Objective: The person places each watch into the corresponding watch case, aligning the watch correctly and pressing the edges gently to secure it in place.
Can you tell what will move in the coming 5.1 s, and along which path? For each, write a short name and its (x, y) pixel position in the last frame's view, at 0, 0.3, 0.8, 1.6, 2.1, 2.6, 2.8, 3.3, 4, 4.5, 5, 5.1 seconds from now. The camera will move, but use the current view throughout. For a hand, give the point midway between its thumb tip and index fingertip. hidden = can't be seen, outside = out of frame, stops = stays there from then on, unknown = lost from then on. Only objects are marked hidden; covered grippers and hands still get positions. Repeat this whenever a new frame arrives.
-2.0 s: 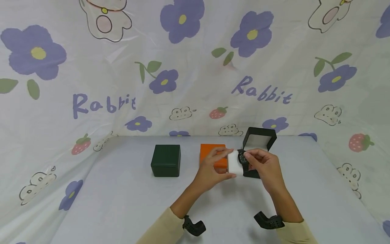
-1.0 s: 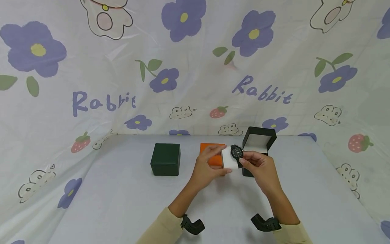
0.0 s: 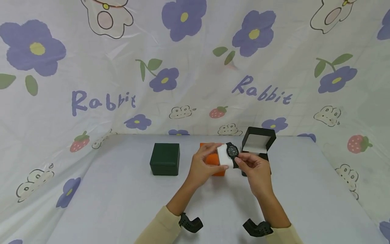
black wristwatch: (232, 151) (233, 152) (232, 151) (235, 156) stops
white watch cushion: (227, 156) (226, 156) (225, 155) (230, 160) stops

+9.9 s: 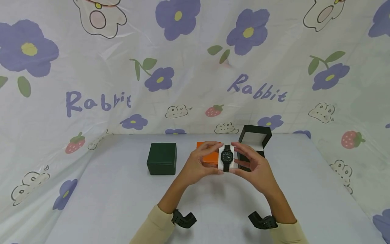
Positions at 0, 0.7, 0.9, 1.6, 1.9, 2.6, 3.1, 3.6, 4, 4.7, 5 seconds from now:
black wristwatch: (227, 157) (227, 157) (228, 157) (228, 155) (233, 153) (243, 152) (249, 150) (253, 151) (254, 150) (256, 153) (256, 153)
white watch cushion: (226, 159) (227, 160) (228, 160) (227, 158) (231, 157) (242, 157) (247, 155) (251, 155) (253, 155) (255, 157) (255, 157)
left hand: (223, 154) (224, 155) (224, 155) (224, 154) (228, 152) (238, 152) (244, 150) (247, 151) (248, 151) stops
right hand: (230, 153) (231, 157) (231, 157) (231, 156) (235, 154) (244, 154) (249, 152) (252, 152) (254, 152) stops

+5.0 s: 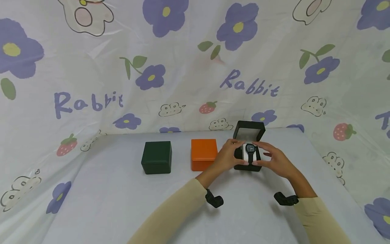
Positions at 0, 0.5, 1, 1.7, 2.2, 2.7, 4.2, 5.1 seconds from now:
left hand: (245, 148) (245, 148) (244, 148) (243, 150) (243, 150) (240, 150) (237, 151) (238, 152)
right hand: (250, 150) (251, 148) (250, 149) (249, 151) (249, 151) (251, 148) (251, 123) (251, 134)

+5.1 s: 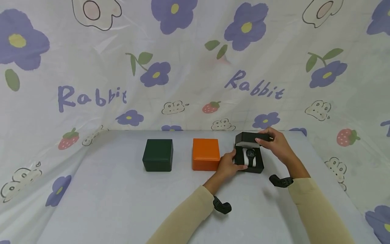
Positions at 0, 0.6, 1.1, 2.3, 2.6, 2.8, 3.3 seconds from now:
right hand: (254, 136) (254, 142) (253, 145) (253, 152) (253, 155) stops

